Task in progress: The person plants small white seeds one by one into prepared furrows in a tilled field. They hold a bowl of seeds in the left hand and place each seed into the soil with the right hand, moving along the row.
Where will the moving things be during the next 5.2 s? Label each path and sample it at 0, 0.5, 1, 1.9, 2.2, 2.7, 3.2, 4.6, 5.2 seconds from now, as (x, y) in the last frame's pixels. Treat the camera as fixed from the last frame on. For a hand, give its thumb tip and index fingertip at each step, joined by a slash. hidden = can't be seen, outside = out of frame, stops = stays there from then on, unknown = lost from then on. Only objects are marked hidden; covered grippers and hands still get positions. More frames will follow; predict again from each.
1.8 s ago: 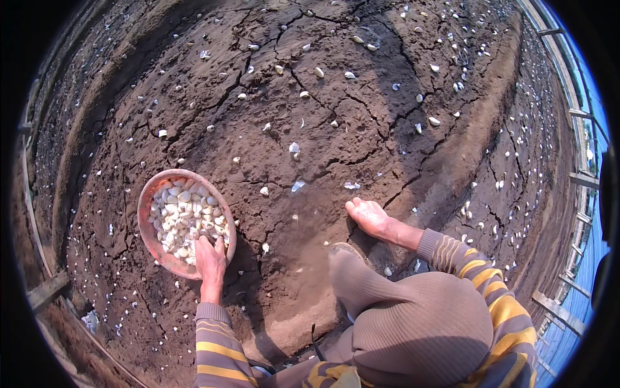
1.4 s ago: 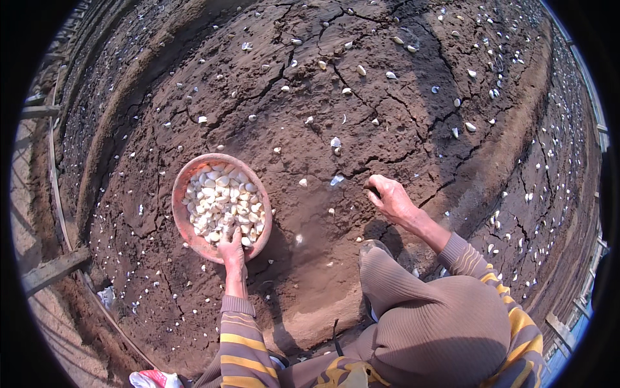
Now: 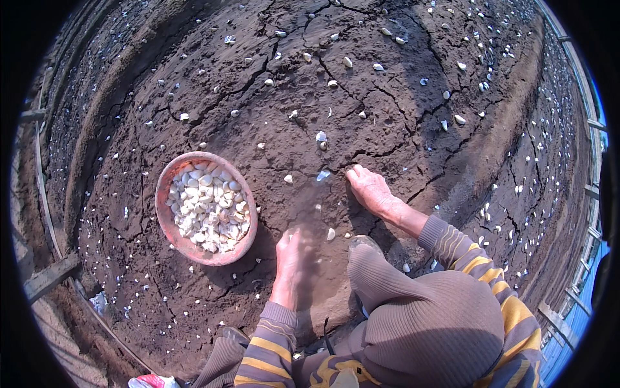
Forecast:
white garlic clove: (331, 234) (372, 202) (406, 174) (414, 175) (414, 175) hidden hidden hidden hidden
white garlic clove: hidden hidden hidden (337, 225) (355, 212) (388, 147) stops
white garlic clove: (348, 62) (348, 62) (348, 62) (348, 62) (348, 62) (348, 62) (348, 62) (362, 59) (363, 64)
left hand: (298, 228)/(301, 226) (297, 230)/(299, 227) (310, 231)/(311, 228) (314, 217)/(334, 215) (320, 215)/(332, 210) (241, 215)/(240, 205) (251, 216)/(227, 208) (258, 222)/(237, 208) (257, 222)/(236, 208)
right hand: (355, 185)/(353, 180) (344, 225)/(342, 220) (410, 179)/(411, 172) (356, 225)/(355, 213) (359, 216)/(358, 207) (393, 155)/(391, 151) (372, 114)/(378, 113) (362, 68)/(360, 65) (377, 68)/(383, 66)

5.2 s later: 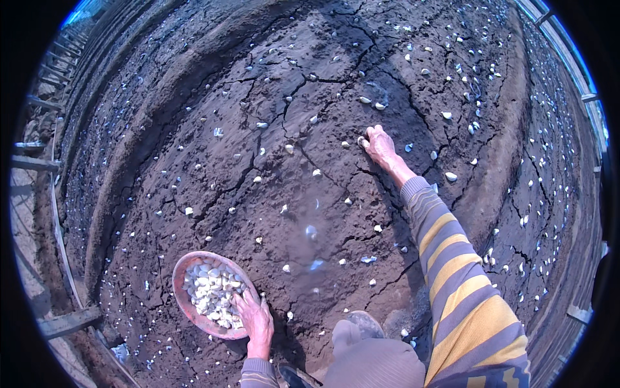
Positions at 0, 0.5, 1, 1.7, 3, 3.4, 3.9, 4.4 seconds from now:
white garlic clove: (365, 143) (375, 152) (373, 160) (377, 170) (377, 170) (377, 170) (377, 170) hidden
right hand: (362, 141)/(367, 137) (374, 153)/(380, 148) (377, 170)/(375, 167) (432, 155)/(439, 153) (434, 191)/(437, 184) (429, 217)/(433, 212) (428, 218)/(429, 216) (484, 290)/(485, 287)

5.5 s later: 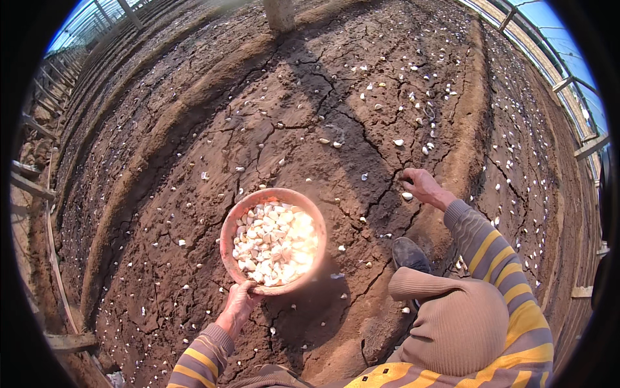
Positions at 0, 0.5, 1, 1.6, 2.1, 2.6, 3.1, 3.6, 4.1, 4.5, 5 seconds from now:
pink bowl of garlic cloves: (273, 241) (280, 251) (287, 238) stops
white garlic clove: (324, 141) (322, 142) (325, 138) (348, 141) hidden hidden hidden hidden hidden hidden hidden
left hand: (253, 283)/(257, 280) (261, 289)/(255, 290) (295, 268)/(279, 250) (308, 228)/(289, 219) (307, 235)/(286, 224) (306, 236)/(286, 224) (306, 237)/(285, 226) (306, 237)/(285, 225) (306, 237)/(284, 225) (299, 238)/(279, 226) (298, 236)/(278, 226)
right hand: (404, 183)/(403, 178) (324, 148)/(326, 142) (325, 141)/(328, 139) (352, 144)/(353, 143) (326, 161)/(326, 160) (337, 152)/(337, 146) (348, 134)/(347, 134) (346, 130)/(344, 128) (366, 148)/(364, 147) (450, 174)/(450, 173) (464, 182)/(461, 188)

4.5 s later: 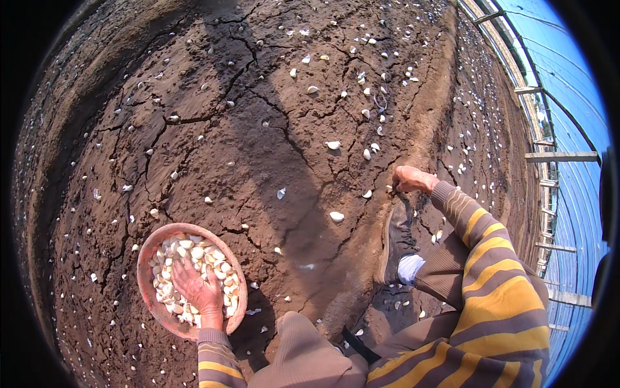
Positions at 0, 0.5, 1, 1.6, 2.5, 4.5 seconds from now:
white garlic clove: (332, 145) (332, 145) (332, 145) (279, 183) (274, 189) (274, 189)
white garlic clove: (336, 216) (336, 216) (336, 216) (336, 216) (336, 216) (324, 205)
right hand: (398, 187)/(397, 185) (414, 200)/(408, 204) (335, 149)/(337, 138) (280, 182)/(283, 181) (381, 139)/(383, 134) (333, 205)/(333, 196)

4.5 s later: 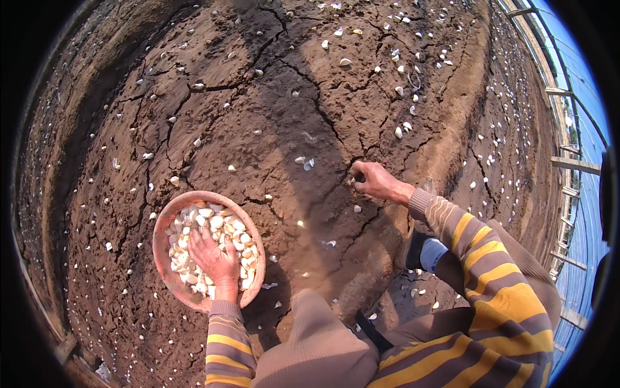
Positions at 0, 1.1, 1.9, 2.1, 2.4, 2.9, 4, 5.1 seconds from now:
handful of garlic cloves: hidden hidden hidden hidden hidden hidden (206, 235) (388, 208)
white garlic clove: hidden hidden hidden hidden hidden hidden (393, 132) (329, 118)
left hand: (227, 241)/(202, 226) (230, 240)/(204, 225) (231, 239)/(206, 225) (229, 240)/(204, 225) (229, 238)/(205, 224) (230, 252)/(211, 234) (212, 227)/(211, 217) (377, 198)/(378, 193)
right hand: (361, 181)/(361, 172) (303, 162)/(302, 155) (297, 159)/(300, 152) (295, 160)/(294, 157) (315, 142)/(314, 136) (496, 178)/(498, 181) (388, 136)/(387, 126) (336, 120)/(332, 117)

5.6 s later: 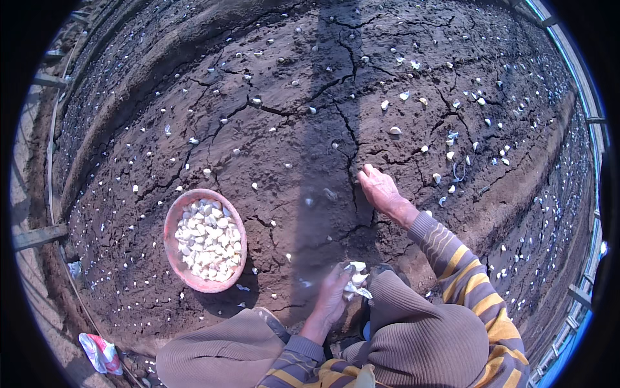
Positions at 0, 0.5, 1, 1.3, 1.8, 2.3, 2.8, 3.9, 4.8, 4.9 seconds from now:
handful of garlic cloves: (356, 279) (351, 279) (341, 276) (351, 283) (332, 266) (333, 270) (337, 272) (344, 273) stops
left hand: (351, 269)/(355, 263) (345, 268)/(349, 263) (334, 262)/(336, 256) (345, 269)/(344, 264) (320, 254)/(318, 245) (327, 260)/(325, 253) (331, 261)/(329, 255) (340, 259)/(338, 256) (340, 263)/(339, 257) (337, 263)/(336, 257)
right hand: (366, 184)/(364, 180) (356, 186)/(355, 183) (345, 251)/(341, 242) (362, 270)/(355, 261) (387, 253)/(386, 248) (364, 255)/(363, 249) (372, 222)/(371, 215) (421, 226)/(426, 218) (438, 180)/(443, 172) (432, 182)/(436, 176)

